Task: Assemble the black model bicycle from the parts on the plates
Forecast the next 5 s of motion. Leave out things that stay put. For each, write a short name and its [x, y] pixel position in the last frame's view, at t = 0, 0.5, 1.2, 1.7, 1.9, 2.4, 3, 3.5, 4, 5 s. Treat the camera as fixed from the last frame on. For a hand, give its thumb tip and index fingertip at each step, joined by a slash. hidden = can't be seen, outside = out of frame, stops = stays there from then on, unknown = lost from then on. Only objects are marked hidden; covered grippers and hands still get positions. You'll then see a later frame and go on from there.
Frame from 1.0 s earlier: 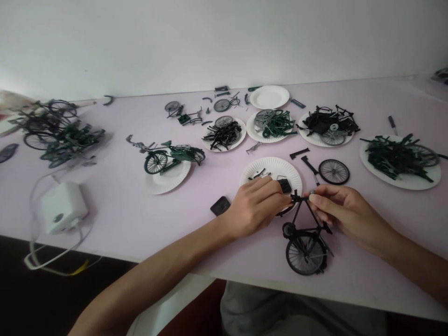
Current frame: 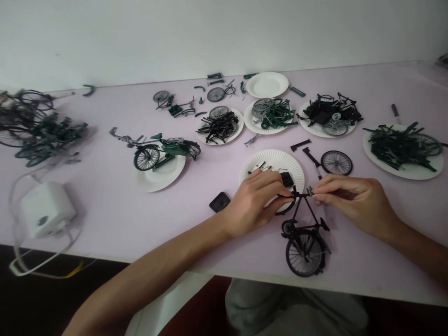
black model bicycle frame with rear wheel: [303, 231] [304, 232] [306, 218] [298, 203] [304, 205] [318, 229] [318, 229] [318, 229] [318, 229] [324, 240]
black spoked model wheel: [337, 163] [337, 163] [337, 163] [337, 163] [337, 163] [339, 163] [321, 200] [305, 209] [267, 165] [279, 178]
left hand: [293, 196]/[289, 198] [295, 196]/[291, 200] [282, 190]/[280, 187] [272, 177]/[272, 175] [275, 178]/[275, 176] [275, 198]/[272, 185] [267, 177]/[268, 177] [301, 214]/[303, 204] [271, 163]/[260, 153] [284, 182]/[279, 171]
right hand: [314, 196]/[316, 198] [312, 198]/[314, 201] [326, 183]/[327, 185] [342, 175]/[357, 194] [348, 170]/[345, 172] [341, 173]/[331, 157] [353, 211]/[326, 207] [315, 211]/[307, 206] [312, 204]/[299, 188] [317, 207]/[306, 196]

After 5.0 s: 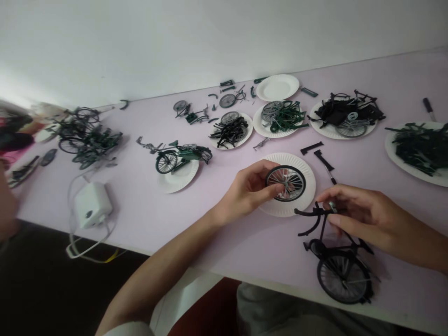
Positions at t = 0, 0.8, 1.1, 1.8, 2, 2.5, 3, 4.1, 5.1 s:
black model bicycle frame with rear wheel: [336, 252] [357, 251] [359, 246] [360, 245] [359, 252] [357, 256] [357, 255] [346, 250] [339, 245]
black spoked model wheel: [286, 183] [293, 200] [297, 203] [297, 201] [311, 216] [318, 218] [317, 215] [306, 204] [315, 196]
left hand: [290, 187]/[285, 176] [291, 203]/[297, 205] [286, 204]/[295, 208] [289, 201]/[295, 204] [300, 217]/[305, 219] [307, 220]/[309, 223] [301, 213]/[312, 218] [304, 205]/[305, 179] [273, 177]/[278, 169]
right hand: [328, 215]/[317, 202] [328, 221]/[322, 220] [332, 210]/[322, 210] [337, 201]/[317, 192] [334, 209]/[310, 194] [327, 215]/[308, 208] [327, 214]/[310, 205] [316, 212]/[310, 206] [321, 207]/[320, 210]

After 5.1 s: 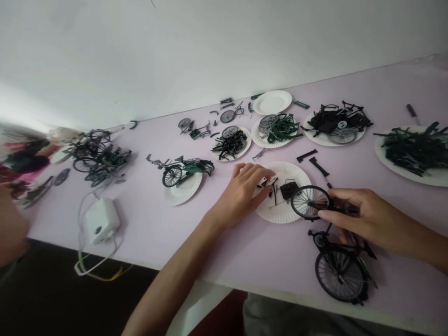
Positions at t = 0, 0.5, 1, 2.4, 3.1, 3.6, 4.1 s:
left hand: [270, 185]/[274, 178] [285, 203]/[284, 201] [286, 202]/[290, 205] [283, 194]/[289, 195] [298, 199]/[289, 216] [298, 208]/[281, 221] [293, 204]/[284, 210]

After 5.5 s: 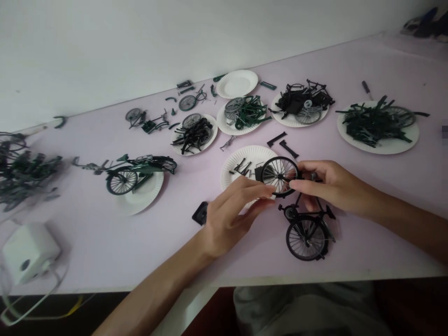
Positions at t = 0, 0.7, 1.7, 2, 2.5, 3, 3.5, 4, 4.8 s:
black spoked model wheel: [280, 175] [278, 177] [280, 177] [280, 177] [280, 176] [277, 178] [284, 166] [279, 176] [278, 178]
thin silver wire fender stay: hidden hidden hidden hidden [253, 179] [248, 178] [242, 176] hidden hidden
left hand: [271, 201]/[280, 190] [273, 202]/[284, 196] [265, 195]/[272, 190] [261, 192]/[265, 191] [248, 186]/[254, 182] [265, 203]/[279, 201] [236, 177]/[243, 172] [267, 198]/[277, 195] [271, 199]/[280, 197]

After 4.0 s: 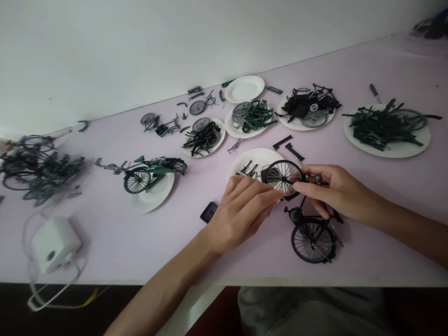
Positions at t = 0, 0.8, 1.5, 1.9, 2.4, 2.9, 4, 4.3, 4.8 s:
black model bicycle frame with rear wheel: [311, 219] [313, 221] [313, 221] [313, 220] [317, 228] [319, 230] [318, 229] [315, 224] [318, 217]
black spoked model wheel: [285, 178] [283, 180] [283, 181] [283, 182] [283, 192] [284, 196] [285, 193] [284, 185] [291, 176]
thin silver wire fender stay: hidden hidden hidden hidden [282, 202] [288, 207] [289, 206] [287, 195] [292, 186]
left hand: [273, 199]/[283, 196] [276, 201]/[286, 199] [276, 201]/[286, 202] [278, 203]/[287, 201] [271, 197]/[277, 195] [272, 196]/[277, 194] [273, 199]/[288, 197] [258, 186]/[269, 180] [243, 171]/[250, 168]
right hand: [290, 185]/[290, 186] [289, 186]/[288, 187] [289, 186]/[289, 187] [289, 186]/[289, 186] [287, 195]/[285, 188] [286, 198]/[283, 190] [286, 196]/[285, 185] [289, 189]/[288, 188] [296, 180]/[294, 181]

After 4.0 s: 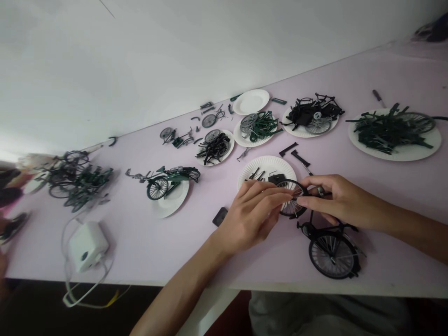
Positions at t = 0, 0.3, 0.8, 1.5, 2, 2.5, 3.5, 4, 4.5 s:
black model bicycle frame with rear wheel: [326, 232] [323, 228] [324, 221] [327, 217] [326, 226] [324, 218] [327, 219] stops
black spoked model wheel: [292, 198] [290, 190] [296, 181] [298, 180] [291, 192] [290, 185] [293, 187] stops
thin silver wire fender stay: [295, 209] [293, 200] [298, 191] [301, 190] [295, 201] [293, 195] [296, 197] stops
left hand: [280, 204]/[293, 200] [266, 191]/[275, 185] [251, 177]/[257, 174] [260, 192]/[267, 191] [264, 183]/[271, 184] [283, 185]/[283, 183] [289, 189]/[289, 187] [290, 190]/[290, 188] [292, 189]/[292, 190]
right hand: [292, 201]/[292, 190] [295, 193]/[295, 193] [301, 185]/[300, 186] [302, 184]/[303, 184] [295, 193]/[298, 194] [295, 188]/[297, 190] stops

